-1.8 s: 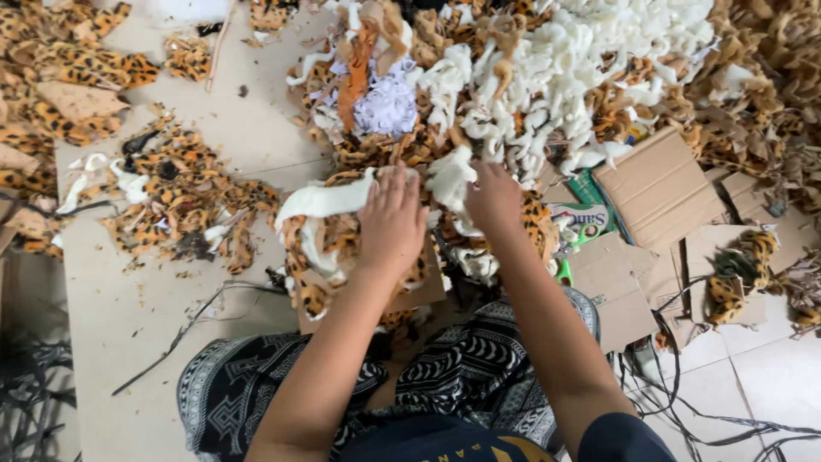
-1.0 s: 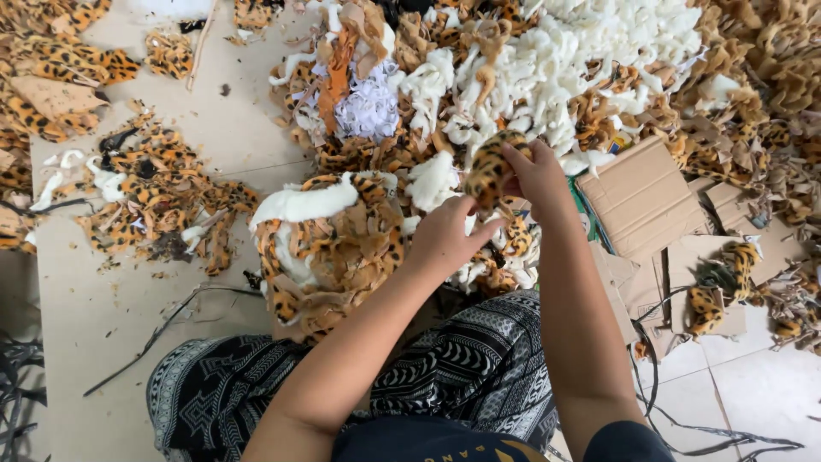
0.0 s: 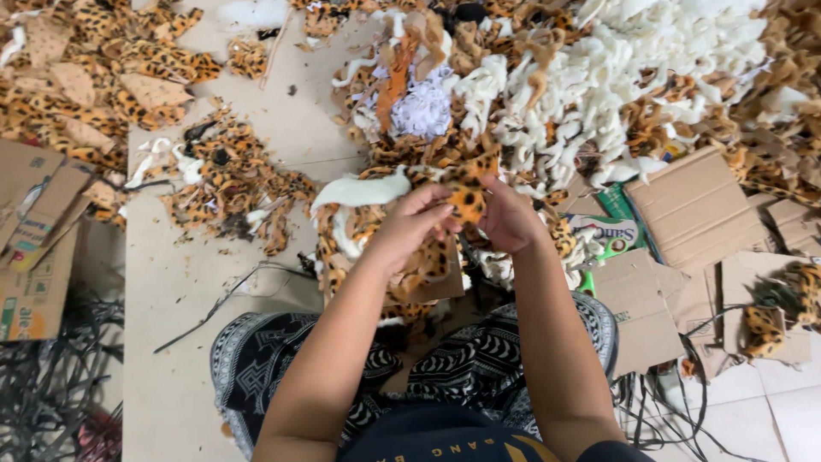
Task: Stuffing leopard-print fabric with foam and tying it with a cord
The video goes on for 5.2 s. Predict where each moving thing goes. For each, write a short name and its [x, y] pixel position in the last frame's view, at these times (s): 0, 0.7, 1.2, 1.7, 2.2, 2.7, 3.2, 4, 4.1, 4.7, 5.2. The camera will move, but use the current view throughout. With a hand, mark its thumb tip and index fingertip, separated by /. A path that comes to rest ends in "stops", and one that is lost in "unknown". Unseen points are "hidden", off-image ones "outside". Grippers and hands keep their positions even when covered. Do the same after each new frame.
long leopard-print fabric strip: [468, 195] [368, 182] [386, 206] [357, 222] [339, 206] [336, 217] [342, 223] [350, 213] [349, 214] [367, 208] [348, 217]
left hand: [451, 210]/[454, 197] [328, 186]/[337, 179] [381, 198]/[394, 190] [339, 216]/[337, 213] [313, 217]/[311, 234] [326, 240]/[321, 240] [303, 249]/[299, 245] [326, 254]/[320, 232] [328, 254]/[317, 232] [371, 234]/[354, 205] [415, 227]/[401, 196]
right hand: [483, 171]/[465, 174] [440, 159]/[430, 155] [440, 164]/[420, 156] [404, 196]/[422, 195] [396, 180]/[399, 172] [396, 180]/[402, 170] [400, 188]/[404, 179] [404, 194]/[406, 182] [405, 195]/[408, 185] [388, 219]/[405, 187] [497, 231]/[502, 206]

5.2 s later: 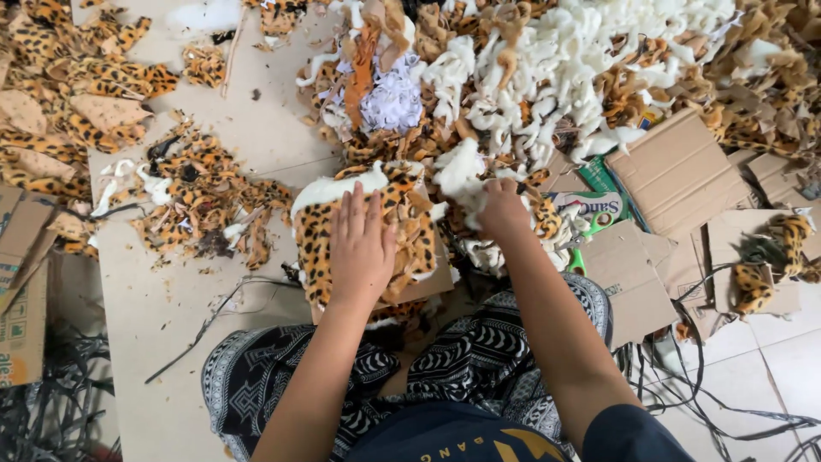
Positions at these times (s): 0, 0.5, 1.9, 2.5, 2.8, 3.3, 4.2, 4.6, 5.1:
wide leopard-print fabric scrap: hidden hidden hidden hidden hidden hidden [522, 196] [509, 180] [496, 190]
long white foam strip: [463, 177] [509, 138] hidden hidden hidden hidden hidden hidden hidden
bunch of tan and white scraps: hidden hidden [515, 144] [511, 161] [494, 128] [503, 116] hidden hidden hidden
left hand: [395, 223]/[378, 192] [412, 218]/[401, 195] [403, 222]/[398, 201] [409, 227]/[403, 207] [421, 227]/[417, 208] [396, 232]/[394, 213] [529, 157]/[521, 109] [524, 166]/[509, 159] [480, 205]/[482, 168]
right hand: [482, 215]/[485, 189] [562, 109]/[568, 82] [554, 111]/[568, 89] [507, 142]/[524, 134] [503, 100]/[548, 68] [465, 142]/[471, 135] [541, 179]/[536, 168] [505, 216]/[498, 164] [540, 166]/[533, 152]

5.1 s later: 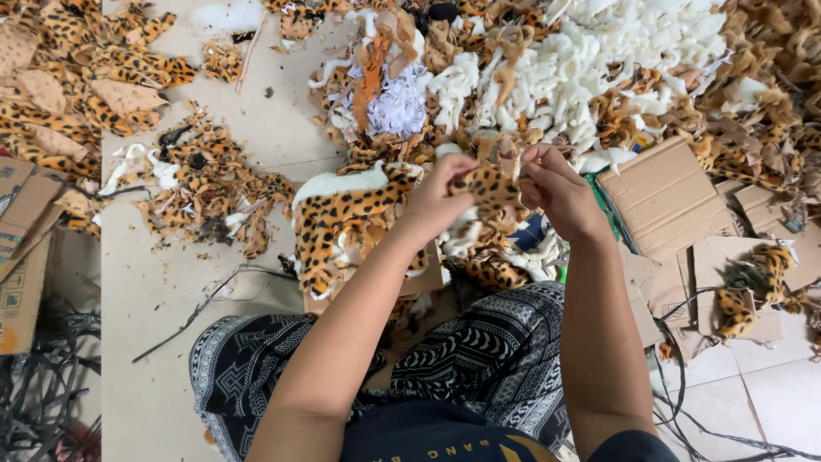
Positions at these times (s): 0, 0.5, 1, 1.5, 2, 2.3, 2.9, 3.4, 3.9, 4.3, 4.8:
wide leopard-print fabric scrap: [489, 189] [491, 209] [458, 175] [490, 186] [477, 199] [465, 208] [375, 240] [358, 252] [345, 231] [346, 228] [345, 216]
left hand: [473, 200]/[477, 166] [495, 193]/[487, 214] [434, 131]/[448, 137] [509, 180]/[487, 178] [507, 198]/[522, 193] [464, 154]/[479, 143] [362, 244]/[368, 204] [346, 266]/[348, 232] [331, 240]/[339, 220] [332, 245]/[338, 222] [361, 229]/[344, 199]
right hand: [532, 170]/[526, 156] [524, 144]/[539, 139] [481, 214]/[484, 203] [505, 140]/[497, 176] [531, 132]/[541, 136] [457, 186]/[432, 156] [416, 232]/[413, 221] [410, 219]/[423, 208] [402, 211]/[387, 193] [400, 207]/[386, 196] [369, 222]/[378, 189]

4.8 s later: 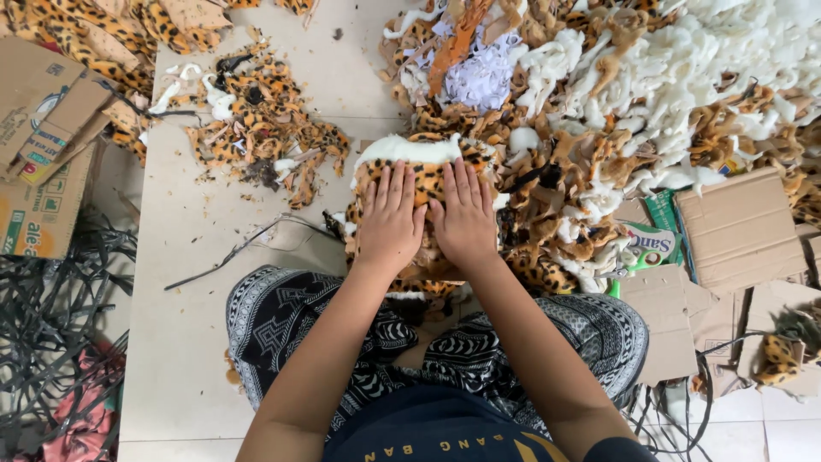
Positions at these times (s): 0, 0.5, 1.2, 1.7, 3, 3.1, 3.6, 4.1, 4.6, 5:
wide leopard-print fabric scrap: [427, 193] [436, 193] [446, 197] stops
small leopard-print fabric scrap: [544, 273] [544, 273] [544, 273] [544, 273] [544, 273] [544, 273] [544, 273] [544, 273] [520, 266] [547, 223]
bunch of tan and white scraps: [584, 160] [584, 160] [624, 159] [601, 153] [589, 163] [603, 153] [607, 165] [598, 145] [580, 157] [580, 157]
left hand: [424, 205]/[411, 170] [428, 210]/[414, 173] [475, 225]/[460, 180] [474, 225]/[460, 181] [552, 158]/[540, 151] [563, 166]/[551, 158] [551, 177]/[538, 168] [542, 183]/[535, 178] [548, 193]/[542, 187] [540, 206]/[543, 202]
right hand: [432, 199]/[447, 165] [431, 202]/[447, 169] [588, 184]/[588, 175] [530, 164]/[522, 166] [608, 143]/[613, 139] [608, 150]/[612, 142] [558, 210]/[614, 177] [606, 152]/[605, 124] [517, 257]/[521, 255] [532, 207]/[534, 199]

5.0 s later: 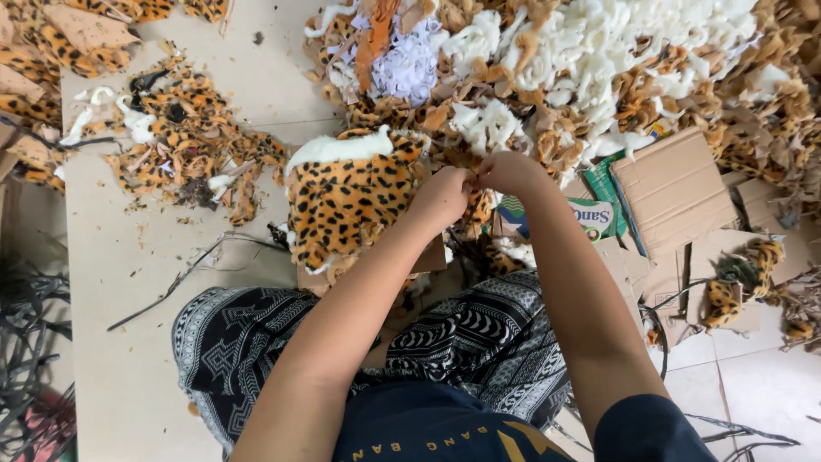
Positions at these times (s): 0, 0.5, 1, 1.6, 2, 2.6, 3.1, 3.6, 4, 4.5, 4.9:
small leopard-print fabric scrap: [477, 203] [514, 165] [446, 146] [379, 221] [379, 225] [376, 211] [366, 206] stops
bunch of tan and white scraps: [494, 126] [494, 126] [494, 126] [494, 126] [494, 126] [494, 126] [496, 127] [504, 123] [464, 104] [536, 95] [538, 92]
left hand: [470, 187]/[475, 182] [512, 147]/[501, 135] [421, 149]/[423, 121] [347, 218]/[345, 214] [343, 213]/[340, 207] [371, 211]/[352, 179] [473, 179]/[464, 152] [462, 132]/[460, 109] [467, 162]/[479, 128] [499, 116]/[494, 102] [470, 91]/[473, 84]
right hand: [474, 188]/[475, 180] [506, 127]/[508, 123] [472, 141]/[471, 135] [416, 213]/[426, 198] [409, 217]/[425, 199] [381, 227]/[397, 186] [458, 168]/[517, 122] [536, 124]/[542, 108] [457, 182]/[467, 168] [537, 115]/[554, 94] [543, 121]/[551, 98]

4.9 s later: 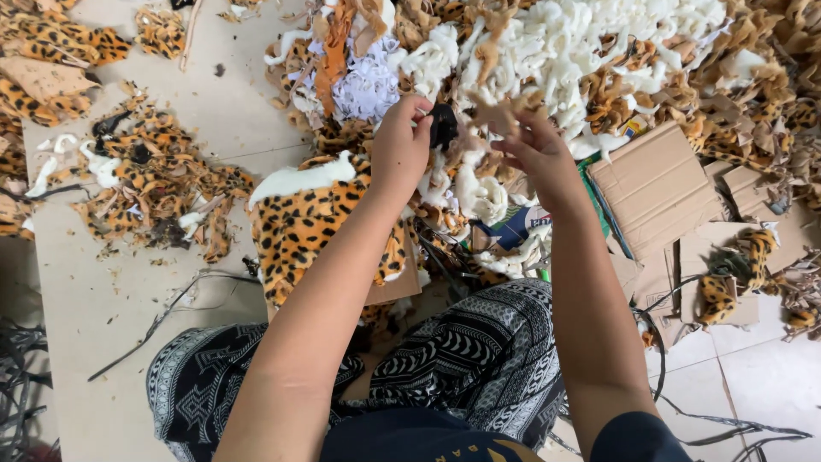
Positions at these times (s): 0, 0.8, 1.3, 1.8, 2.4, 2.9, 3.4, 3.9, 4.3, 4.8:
small black fabric scrap: [443, 126] hidden hidden hidden [455, 155] [455, 155] [455, 155] hidden hidden hidden
small white foam wad: [480, 193] [505, 181] [457, 177] [469, 158] hidden hidden hidden hidden hidden hidden
tapered white foam piece: hidden hidden hidden hidden [566, 135] [566, 135] [535, 163] [472, 160] [423, 190] [355, 203]
left hand: [428, 118]/[431, 110] [480, 196]/[483, 181] [468, 149]/[463, 163] [480, 169]/[470, 166] [520, 170]/[518, 158] [561, 146]/[552, 150] [539, 150]/[528, 168] [467, 151]/[467, 142] [410, 198]/[404, 170] [288, 223]/[293, 210]
right hand: [508, 141]/[515, 116] [521, 149]/[516, 147] [490, 182]/[484, 171] [562, 149]/[576, 140] [567, 142]/[583, 133] [590, 163]/[583, 148] [566, 186]/[564, 166] [489, 199]/[481, 207] [437, 226]/[427, 201] [430, 227]/[428, 240]

